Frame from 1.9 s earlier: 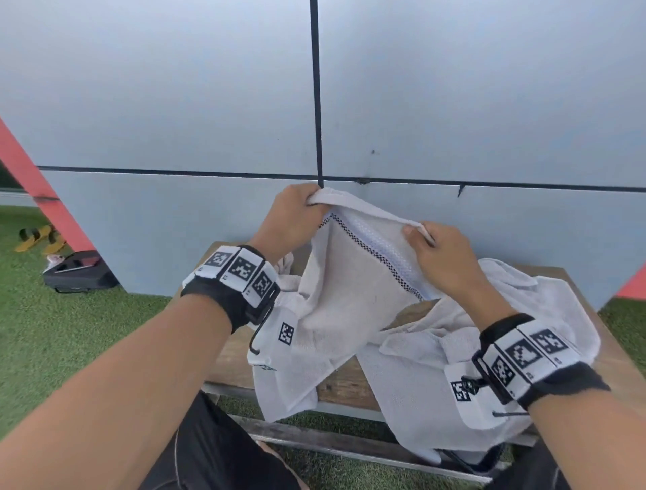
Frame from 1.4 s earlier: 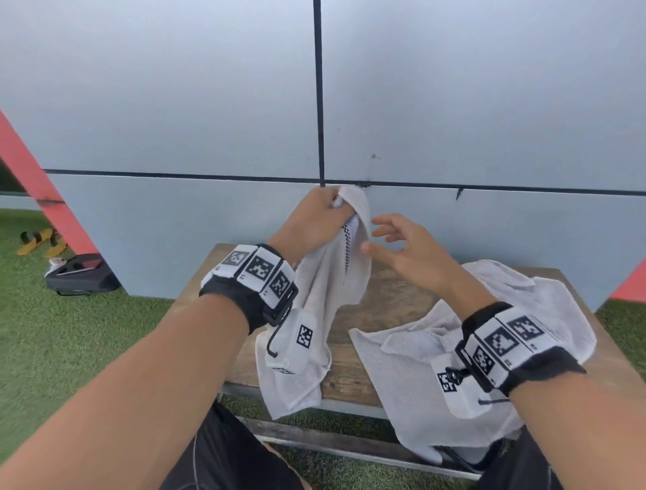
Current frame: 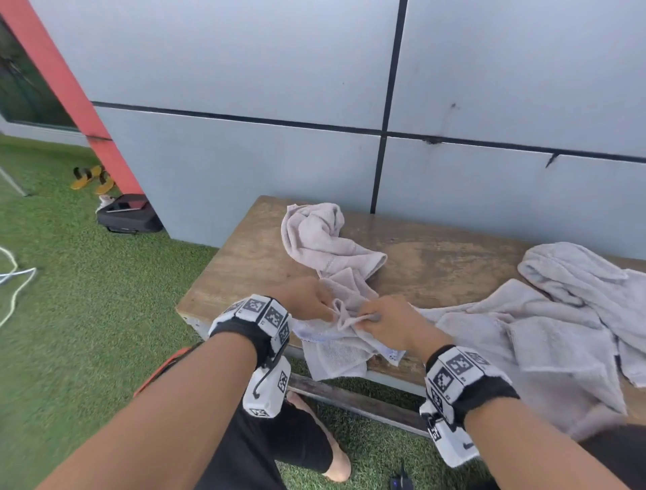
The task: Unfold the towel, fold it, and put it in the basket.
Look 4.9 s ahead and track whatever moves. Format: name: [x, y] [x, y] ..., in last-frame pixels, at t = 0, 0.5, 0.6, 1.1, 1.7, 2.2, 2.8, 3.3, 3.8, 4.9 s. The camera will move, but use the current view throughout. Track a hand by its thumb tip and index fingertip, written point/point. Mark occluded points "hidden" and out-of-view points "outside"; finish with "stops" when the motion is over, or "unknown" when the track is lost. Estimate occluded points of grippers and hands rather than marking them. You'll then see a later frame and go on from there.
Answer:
light grey towel with checkered stripe (first): [343, 338] [379, 290] [396, 257] [470, 173] [449, 173] [445, 187] [468, 201] [449, 312] [438, 307] [424, 290]
left hand: [334, 316]/[322, 320] [396, 235]/[385, 242] [421, 196]/[412, 206] [428, 119]/[418, 131] [416, 122]/[408, 130] [374, 160]/[380, 166] [371, 152]/[370, 167] [353, 266]/[350, 274] [372, 237]/[369, 241] [376, 223]/[373, 224]
right hand: [358, 321]/[364, 334] [418, 242]/[422, 259] [442, 205]/[448, 221] [513, 139]/[523, 154] [524, 146]/[525, 151] [530, 171]/[525, 177] [611, 176]/[602, 195] [577, 300]/[569, 318] [533, 263]/[535, 272] [488, 243]/[488, 241]

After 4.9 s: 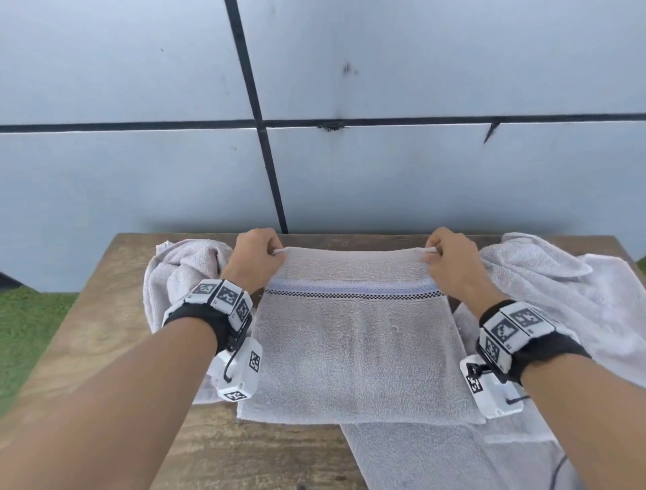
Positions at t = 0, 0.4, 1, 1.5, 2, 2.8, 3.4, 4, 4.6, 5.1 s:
light grey towel with checkered stripe (first): [358, 338] [358, 350] [358, 400] [361, 410] [363, 373] [358, 278] [360, 352] [369, 376] [362, 333] [357, 327]
left hand: [280, 255]/[276, 258] [263, 288]/[252, 286] [222, 357]/[230, 350] [219, 355]/[224, 353] [213, 281]/[222, 273] [208, 257]/[215, 261] [223, 314]/[222, 338] [248, 351]/[249, 364] [253, 287]/[256, 299] [261, 290]/[264, 298]
right hand: [428, 254]/[428, 253] [451, 283]/[446, 283] [484, 354]/[471, 352] [500, 367]/[514, 364] [535, 279]/[515, 267] [526, 274]/[510, 272] [503, 319]/[515, 355] [501, 339]/[493, 349] [459, 278]/[458, 286] [431, 276]/[430, 284]

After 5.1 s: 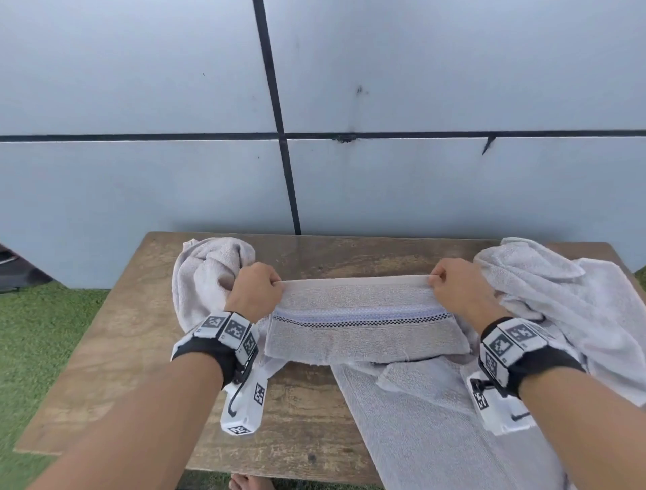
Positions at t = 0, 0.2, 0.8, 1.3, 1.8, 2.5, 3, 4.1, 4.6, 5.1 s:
light grey towel with checkered stripe (first): [363, 319] [362, 320] [361, 324] [366, 306] [367, 295] [356, 419] [357, 418] [360, 430] [357, 419] [355, 393]
left hand: [277, 283]/[280, 291] [280, 283]/[282, 289] [283, 293]/[275, 298] [275, 273]/[278, 266] [241, 276]/[244, 277] [250, 455]/[248, 432] [253, 442]/[233, 474] [244, 461]/[236, 463] [264, 416]/[256, 400] [349, 391]/[341, 347]
right hand: [433, 275]/[432, 282] [432, 277]/[431, 283] [432, 285]/[437, 294] [455, 259]/[447, 244] [507, 258]/[497, 256] [479, 437]/[475, 427] [461, 426]/[488, 458] [489, 447]/[515, 484] [465, 412]/[472, 403] [360, 393]/[355, 348]

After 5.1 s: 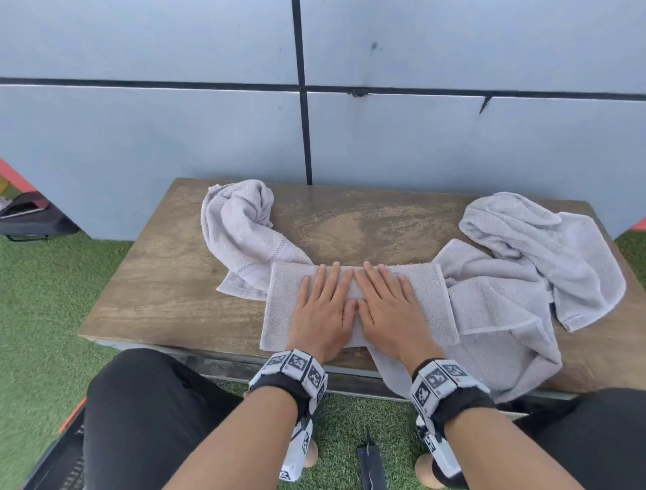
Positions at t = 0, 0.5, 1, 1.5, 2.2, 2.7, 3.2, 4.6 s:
light grey towel with checkered stripe (first): [357, 303] [357, 304] [354, 306] [362, 305] [376, 291] [373, 292] [386, 285] [338, 307]
left hand: [352, 299]/[347, 269] [350, 304]/[341, 271] [326, 309]/[313, 269] [312, 302]/[296, 267] [359, 299]/[347, 269] [330, 310]/[309, 312] [351, 286]/[343, 288] [303, 286]/[287, 304]
right hand: [362, 300]/[359, 271] [364, 301]/[363, 270] [377, 300]/[392, 268] [419, 284]/[448, 270] [403, 225]/[402, 215] [394, 257]/[390, 240] [390, 314]/[392, 292] [369, 307]/[368, 314]

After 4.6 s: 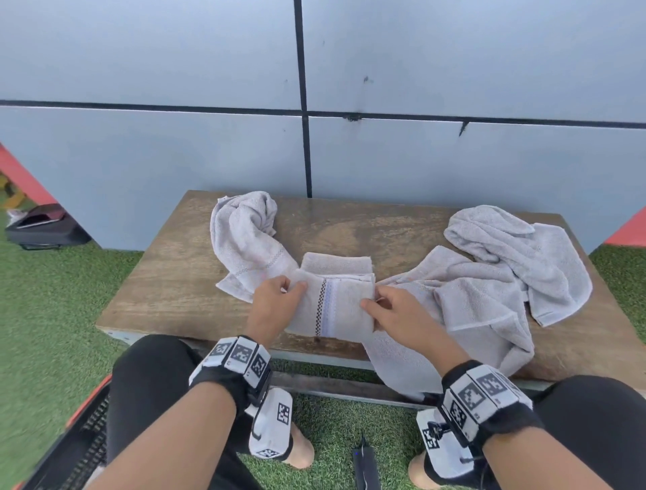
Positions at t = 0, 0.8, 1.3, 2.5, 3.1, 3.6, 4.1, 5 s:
light grey towel with checkered stripe (first): [333, 300] [337, 280] [337, 279] [345, 273] [340, 256] [320, 248] [105, 298] [74, 484]
left hand: [303, 282]/[288, 297] [311, 250]/[299, 265] [311, 246]/[300, 265] [326, 258]/[347, 240] [318, 259]/[305, 253] [306, 230]/[305, 226] [67, 277]/[92, 279] outside/[74, 489]
right hand: [361, 299]/[359, 307] [366, 263]/[375, 281] [365, 261]/[376, 272] [364, 254]/[362, 233] [366, 252]/[366, 241] [352, 221]/[349, 220] [137, 269]/[146, 229] [76, 477]/[91, 452]

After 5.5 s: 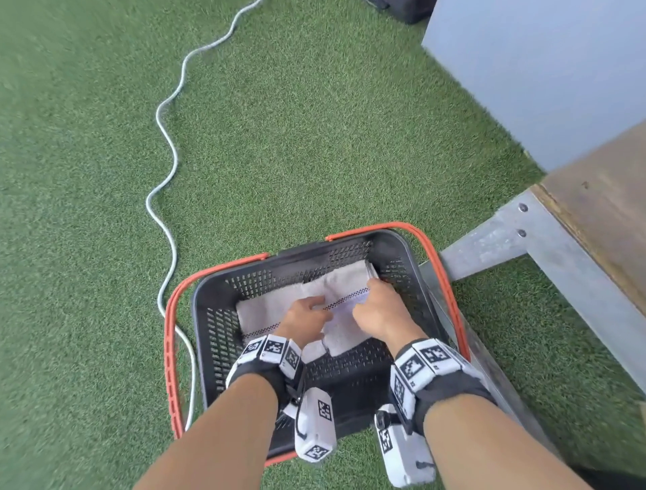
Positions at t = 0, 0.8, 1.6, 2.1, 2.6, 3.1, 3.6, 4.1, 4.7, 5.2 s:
light grey towel with checkered stripe (first): [343, 305] [356, 328] hidden hidden hidden hidden hidden hidden hidden hidden
left hand: [330, 316]/[327, 301] [348, 265]/[348, 260] outside outside outside outside unknown
right hand: [364, 307]/[369, 286] [340, 193]/[358, 213] outside outside outside outside unknown

